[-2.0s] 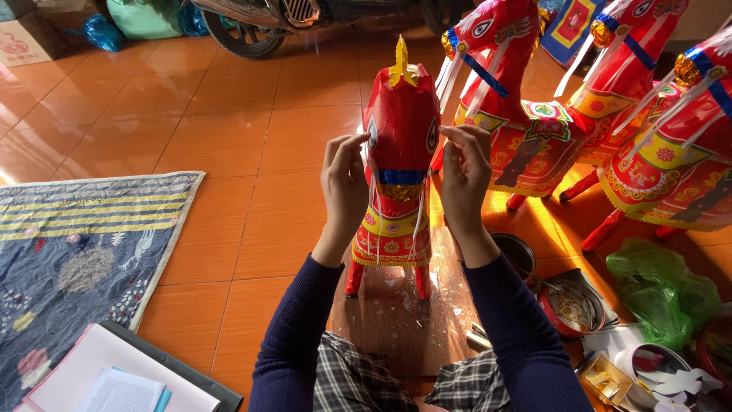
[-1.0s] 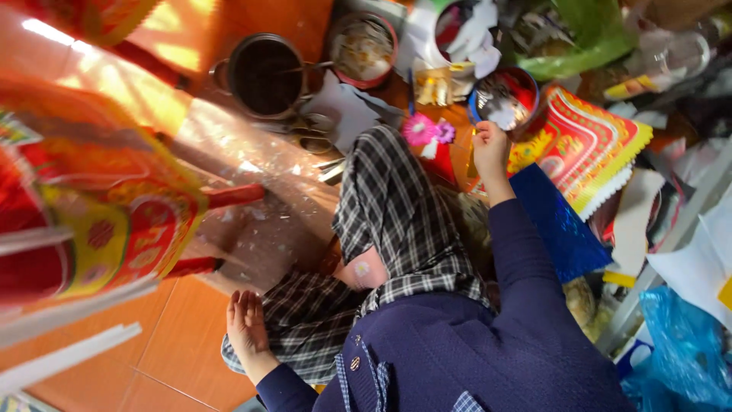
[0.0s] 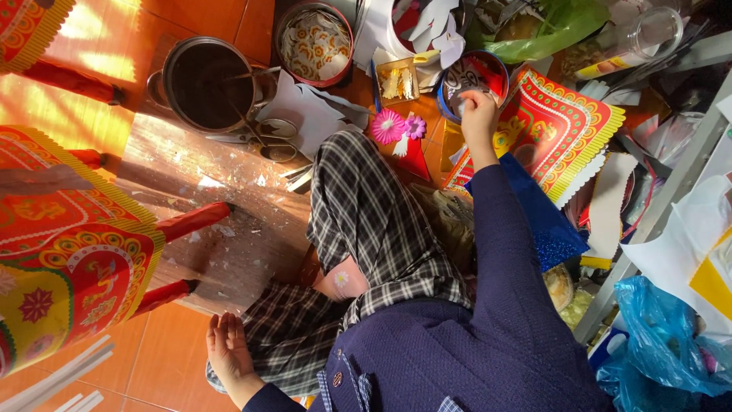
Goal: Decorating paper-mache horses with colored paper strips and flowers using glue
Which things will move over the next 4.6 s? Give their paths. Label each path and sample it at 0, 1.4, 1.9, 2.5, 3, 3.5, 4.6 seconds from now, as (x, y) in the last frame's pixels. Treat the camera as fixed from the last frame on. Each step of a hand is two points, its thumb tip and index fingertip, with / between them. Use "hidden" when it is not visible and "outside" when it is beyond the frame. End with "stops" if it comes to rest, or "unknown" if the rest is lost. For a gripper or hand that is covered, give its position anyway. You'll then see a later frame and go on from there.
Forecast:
white paper cutout: (401, 145) (411, 134) (325, 201) outside outside outside hidden
left hand: (215, 327)/(215, 317) (214, 328)/(215, 319) (234, 303)/(232, 284) outside outside outside unknown
right hand: (473, 102)/(463, 97) (407, 149)/(414, 145) (335, 196)/(337, 182) (204, 394)/(195, 392) outside outside unknown

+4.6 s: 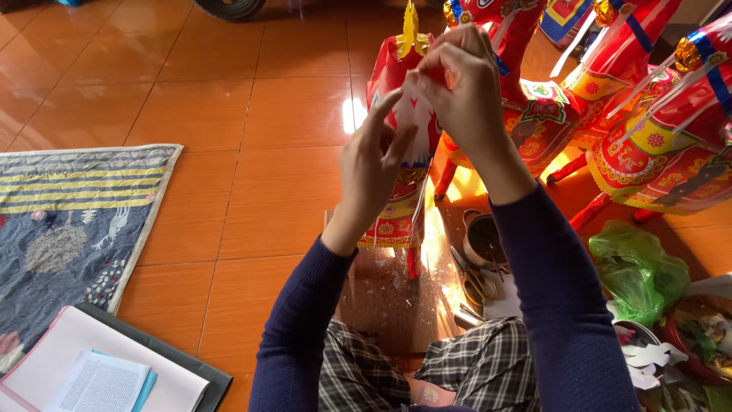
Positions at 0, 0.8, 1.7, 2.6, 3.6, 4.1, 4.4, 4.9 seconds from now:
left hand: (413, 133)/(398, 98) (408, 114)/(404, 69) (400, 127)/(393, 78) (381, 160)/(387, 128) (336, 204)/(342, 175) (374, 328)/(379, 323) stops
right hand: (405, 76)/(423, 83) (405, 56)/(434, 12) (435, 128)/(451, 86) (410, 120)/(398, 86) (489, 225)/(475, 197) (585, 395)/(590, 395) outside outside

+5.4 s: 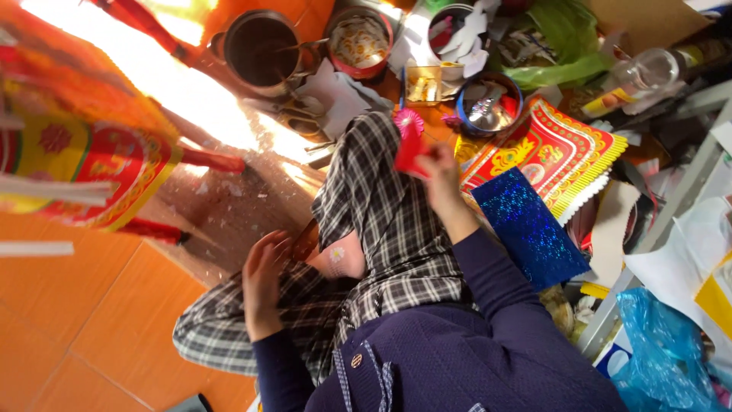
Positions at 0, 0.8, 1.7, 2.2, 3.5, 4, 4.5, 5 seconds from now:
red paper triangle: (412, 153) (277, 271) (295, 278) (282, 279) (282, 331) (286, 299) (293, 286) (305, 277)
left hand: (263, 246)/(268, 233) (262, 262)/(264, 257) (273, 290)/(275, 290) (244, 308)/(237, 294) (263, 335)/(286, 295) (288, 294)/(303, 297) (300, 284)/(311, 288) (304, 281)/(318, 289)
right hand: (418, 156)/(425, 149) (287, 288)/(267, 247) (289, 250)/(289, 247) (288, 243)/(289, 239) (300, 298)/(293, 314) (281, 278)/(270, 275) (278, 269)/(278, 267) (285, 235)/(287, 239)

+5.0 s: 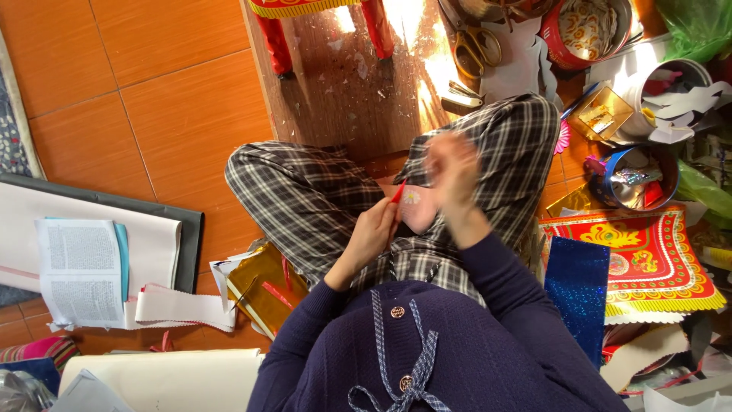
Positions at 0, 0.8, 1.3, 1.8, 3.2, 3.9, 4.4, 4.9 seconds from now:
red paper triangle: (397, 196) (401, 201) (387, 188) (388, 183) (385, 147) (384, 106) stops
left hand: (393, 198)/(398, 214) (394, 206)/(403, 222) (376, 200)/(384, 214) (381, 198)/(368, 159) (373, 146)/(375, 136) (368, 148)/(380, 143) (372, 146)/(369, 148) (363, 148)/(364, 147)
right hand: (422, 148)/(421, 152) (398, 161)/(402, 168) (380, 174)/(367, 172) (382, 165)/(369, 169) (384, 167)/(387, 158) (382, 158)/(374, 145) (393, 142)/(396, 136) (396, 141)/(394, 134)

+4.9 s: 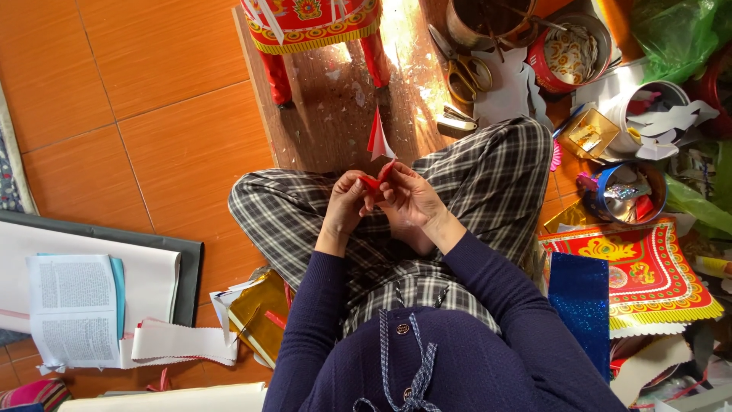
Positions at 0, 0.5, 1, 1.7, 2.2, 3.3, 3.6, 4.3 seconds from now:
red paper triangle: (377, 180) (378, 187) (374, 185) (386, 160) (374, 159) (389, 156) (401, 160) (350, 127)
small stapler: (456, 121) (456, 121) (456, 121) (456, 121) (456, 121) (398, 174) (399, 190) (415, 158)
left hand: (360, 179)/(362, 178) (373, 181)/(372, 180) (375, 184)/(373, 169) (380, 181)/(381, 173) (368, 177)/(373, 177) (368, 173)/(369, 165) (379, 180)/(386, 167) (356, 149)/(349, 135)
right hand: (393, 171)/(391, 165) (383, 181)/(382, 174) (377, 189)/(378, 184) (383, 175)/(386, 160) (379, 168)/(380, 145) (382, 183)/(384, 167) (381, 183)/(383, 177) (407, 142)/(398, 139)

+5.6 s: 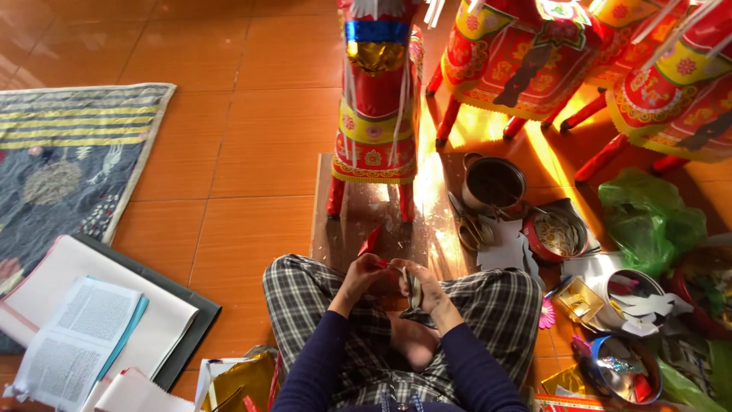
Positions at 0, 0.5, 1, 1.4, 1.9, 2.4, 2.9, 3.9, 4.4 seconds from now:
red paper triangle: (383, 267) (383, 270) (394, 276) (397, 272) (395, 262) (393, 264) (387, 275) (384, 265) (378, 256)
small stapler: (413, 290) (415, 298) (411, 294) (414, 294) (411, 288) (414, 291) (407, 299) (400, 271) (407, 275)
left hand: (391, 272)/(382, 257) (382, 265)/(373, 244) (390, 269)/(388, 259) (394, 267)/(391, 260) (387, 266)/(386, 261) (377, 265)/(379, 263) (380, 271)/(384, 266) (383, 275)/(379, 268) (375, 275)/(377, 273)
right hand: (405, 264)/(393, 262) (403, 267)/(399, 266) (401, 264)/(407, 263) (401, 264)/(407, 260) (404, 261)/(405, 258) (407, 259)/(404, 257) (393, 269)/(395, 265) (378, 268)/(386, 261) (401, 257)/(404, 239)

